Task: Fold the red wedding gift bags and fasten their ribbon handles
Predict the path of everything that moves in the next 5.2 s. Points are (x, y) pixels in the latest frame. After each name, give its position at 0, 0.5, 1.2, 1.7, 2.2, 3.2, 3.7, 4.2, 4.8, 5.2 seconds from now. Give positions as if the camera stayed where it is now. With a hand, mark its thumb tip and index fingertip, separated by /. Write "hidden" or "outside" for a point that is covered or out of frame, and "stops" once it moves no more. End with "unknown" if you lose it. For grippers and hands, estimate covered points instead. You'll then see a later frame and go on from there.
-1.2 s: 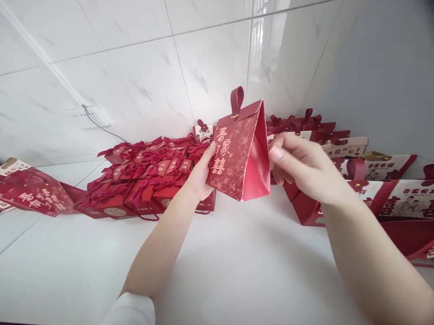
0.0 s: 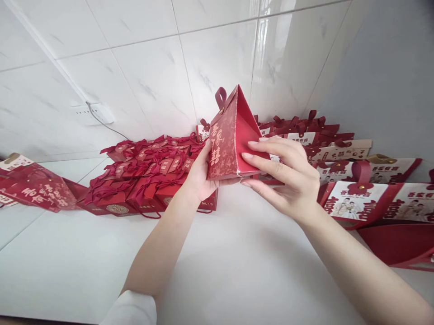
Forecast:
red floral triangular gift bag with ribbon handle: (234, 142) (239, 143) (247, 148) (248, 144) (243, 150) (247, 195) (252, 199) (252, 198) (245, 190) (247, 190)
left hand: (212, 139)/(233, 144) (217, 142)/(237, 148) (241, 155)/(246, 144) (235, 153)/(240, 140) (222, 150)/(233, 154) (219, 183)/(229, 186) (234, 199)/(255, 203) (235, 183)/(236, 188) (235, 175)/(241, 176) (241, 182)/(243, 183)
right hand: (244, 181)/(240, 161) (253, 176)/(248, 163) (265, 142)/(248, 148) (272, 139)/(253, 140) (252, 158)/(249, 142) (257, 189)/(256, 187) (261, 187)/(245, 176) (261, 181)/(264, 189) (245, 174)/(242, 169) (246, 168)/(246, 172)

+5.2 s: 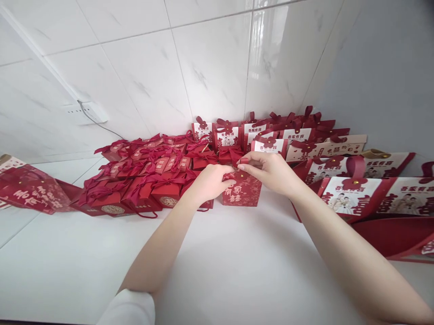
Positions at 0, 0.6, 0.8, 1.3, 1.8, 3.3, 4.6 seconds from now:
red floral triangular gift bag with ribbon handle: (242, 188) (239, 194) (241, 195) (240, 197) (250, 182) (234, 145) (229, 132)
left hand: (236, 180)/(238, 181) (239, 182)/(238, 182) (240, 182)/(234, 188) (239, 182)/(225, 188) (239, 166)/(239, 157) (213, 140)/(216, 143) (201, 136)/(198, 161)
right hand: (240, 166)/(241, 170) (239, 167)/(240, 172) (238, 168)/(238, 174) (241, 164)/(244, 174) (259, 143)/(262, 156) (254, 155)/(261, 169) (244, 169)/(253, 181)

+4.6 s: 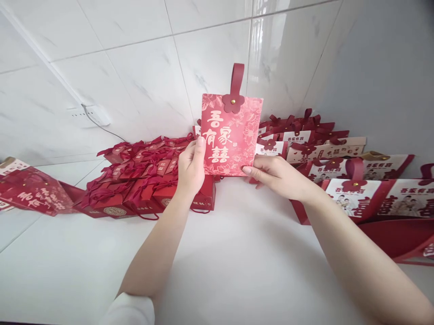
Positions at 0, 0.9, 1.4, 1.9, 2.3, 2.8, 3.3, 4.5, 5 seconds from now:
red floral triangular gift bag with ribbon handle: (230, 135) (235, 151) (233, 157) (239, 187) (240, 177) (242, 181) (244, 194) (245, 193) (248, 195)
left hand: (202, 139)/(199, 164) (208, 144)/(210, 165) (215, 146)/(213, 155) (214, 167)/(223, 155) (244, 164)/(231, 153) (242, 171)/(237, 177) (244, 184)/(240, 186) (230, 197)/(223, 191) (242, 209)/(236, 209)
right hand: (244, 171)/(253, 182) (251, 169)/(261, 182) (247, 178)/(258, 188) (252, 211)/(280, 215) (313, 188)/(306, 195) (327, 187)/(313, 190) (265, 177)/(257, 174) (270, 177)/(267, 177) (265, 189)/(261, 194)

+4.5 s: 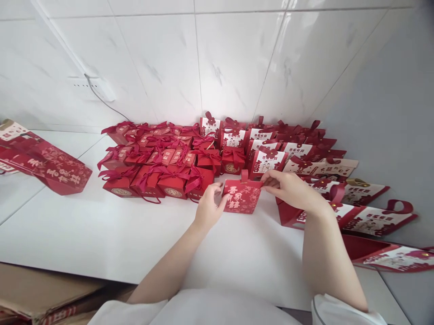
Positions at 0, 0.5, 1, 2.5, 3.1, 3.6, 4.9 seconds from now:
red floral triangular gift bag with ribbon handle: (241, 196) (243, 195) (237, 188) (234, 184) (235, 184) (237, 187) (238, 186)
left hand: (228, 196)/(223, 190) (236, 207)/(230, 205) (233, 205)/(231, 200) (231, 204)/(225, 202) (229, 202)/(226, 203) (230, 205)/(227, 208) (231, 202)/(225, 205)
right hand: (266, 187)/(263, 185) (258, 194)/(254, 197) (246, 185)/(243, 178) (243, 202)/(246, 203) (243, 202)/(245, 202) (245, 206)/(247, 206) (245, 206)/(247, 206)

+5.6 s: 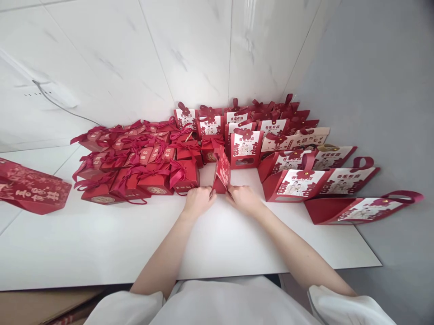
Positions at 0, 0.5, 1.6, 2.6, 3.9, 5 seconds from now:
red floral triangular gift bag with ribbon handle: (222, 174) (221, 174) (219, 175) (220, 174) (226, 172) (232, 175)
left hand: (214, 191)/(209, 194) (213, 190)/(211, 190) (214, 188)/(211, 187) (214, 191)/(212, 192) (215, 190)/(213, 192) (222, 194)/(214, 181)
right hand: (228, 193)/(230, 192) (228, 193)/(230, 193) (229, 194)/(229, 193) (228, 193)/(229, 193) (238, 175)/(239, 177) (247, 167)/(240, 166)

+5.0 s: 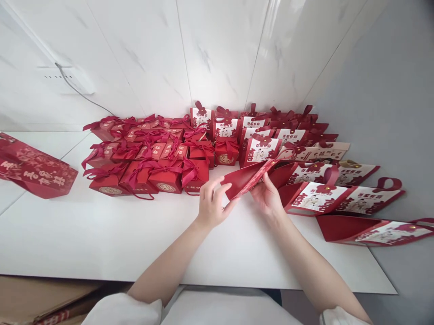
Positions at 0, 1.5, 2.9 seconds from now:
red floral triangular gift bag with ribbon handle: (248, 179) (233, 187) (233, 202)
right hand: (264, 172)/(255, 170) (241, 199)/(244, 197) (240, 217)/(243, 212)

